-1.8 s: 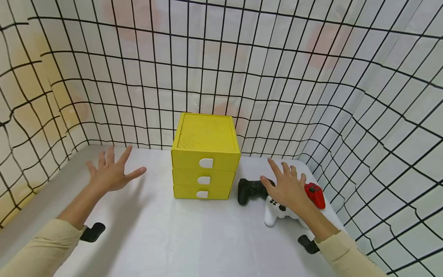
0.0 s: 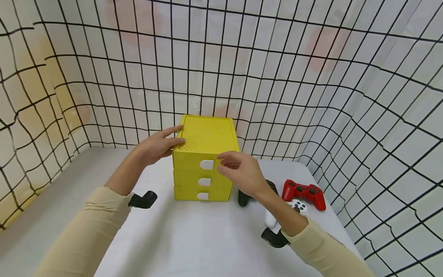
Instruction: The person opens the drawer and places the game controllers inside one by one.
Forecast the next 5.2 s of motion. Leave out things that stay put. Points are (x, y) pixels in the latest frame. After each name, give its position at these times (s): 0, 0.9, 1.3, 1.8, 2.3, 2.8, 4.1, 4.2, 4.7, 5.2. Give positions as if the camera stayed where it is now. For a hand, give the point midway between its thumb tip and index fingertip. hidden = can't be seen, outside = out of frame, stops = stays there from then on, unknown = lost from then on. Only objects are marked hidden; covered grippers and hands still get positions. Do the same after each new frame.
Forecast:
yellow drawer with white handle: (206, 163) (206, 163) (206, 163) (205, 165) (205, 177) (205, 191) stops
right hand: (221, 163) (217, 163) (215, 163) (215, 165) (216, 177) (215, 191) (240, 167) (247, 165) (276, 174) (294, 191)

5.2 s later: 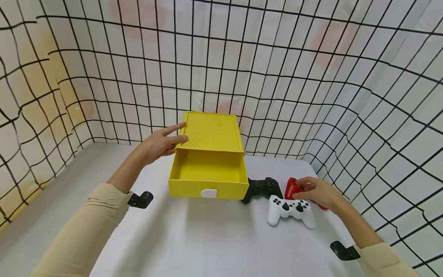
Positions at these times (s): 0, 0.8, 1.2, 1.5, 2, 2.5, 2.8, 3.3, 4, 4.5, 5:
white game controller: (291, 209) (290, 208) (290, 208) (289, 208) (291, 207) (295, 193) (296, 180) (290, 162) (267, 146) (248, 147) (232, 152)
right hand: (297, 189) (296, 205) (294, 206) (295, 206) (297, 205) (301, 193) (302, 179) (297, 161) (274, 145) (255, 146) (240, 149)

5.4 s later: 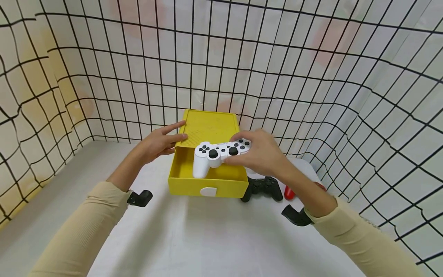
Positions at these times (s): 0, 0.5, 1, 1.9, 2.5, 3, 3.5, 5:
white game controller: (223, 154) (216, 157) (213, 160) (212, 164) (209, 165) (208, 165) (210, 165) (215, 160)
right hand: (231, 152) (224, 156) (219, 159) (216, 162) (214, 164) (214, 166) (214, 166) (229, 161)

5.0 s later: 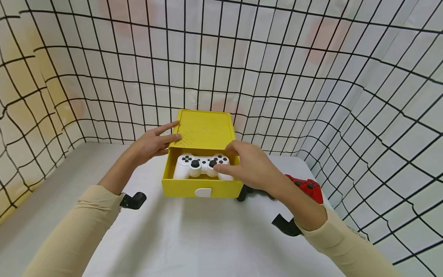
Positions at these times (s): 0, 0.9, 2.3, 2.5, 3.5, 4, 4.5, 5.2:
yellow drawer with white handle: (203, 189) (203, 189) (204, 182) (204, 179) (204, 163) (204, 160) stops
right hand: (223, 160) (233, 166) (231, 161) (231, 161) (230, 154) stops

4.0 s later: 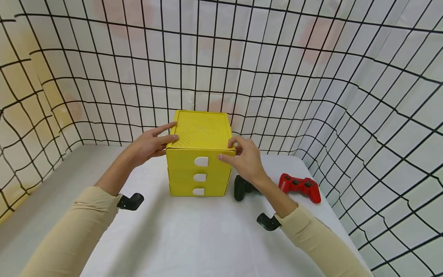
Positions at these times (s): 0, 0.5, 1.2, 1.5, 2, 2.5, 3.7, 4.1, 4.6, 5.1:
yellow drawer with white handle: (200, 176) (200, 176) (200, 176) (200, 176) (200, 176) (200, 176) (199, 176) (199, 179) (198, 190) (198, 197)
right hand: (227, 152) (227, 152) (228, 152) (229, 152) (217, 176) (210, 179) (206, 176) (206, 180) (206, 192) (208, 200)

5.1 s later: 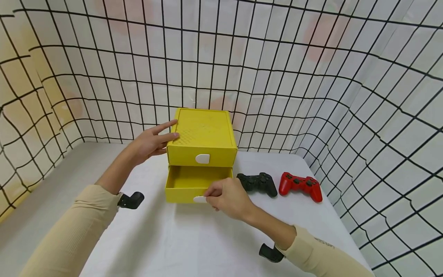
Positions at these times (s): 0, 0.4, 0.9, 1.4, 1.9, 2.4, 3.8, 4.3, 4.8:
yellow drawer with white handle: (199, 196) (198, 204) (199, 208) stops
right hand: (209, 199) (208, 209) (208, 212) (207, 212) (228, 184) (263, 158) (259, 182) (259, 186) (261, 186)

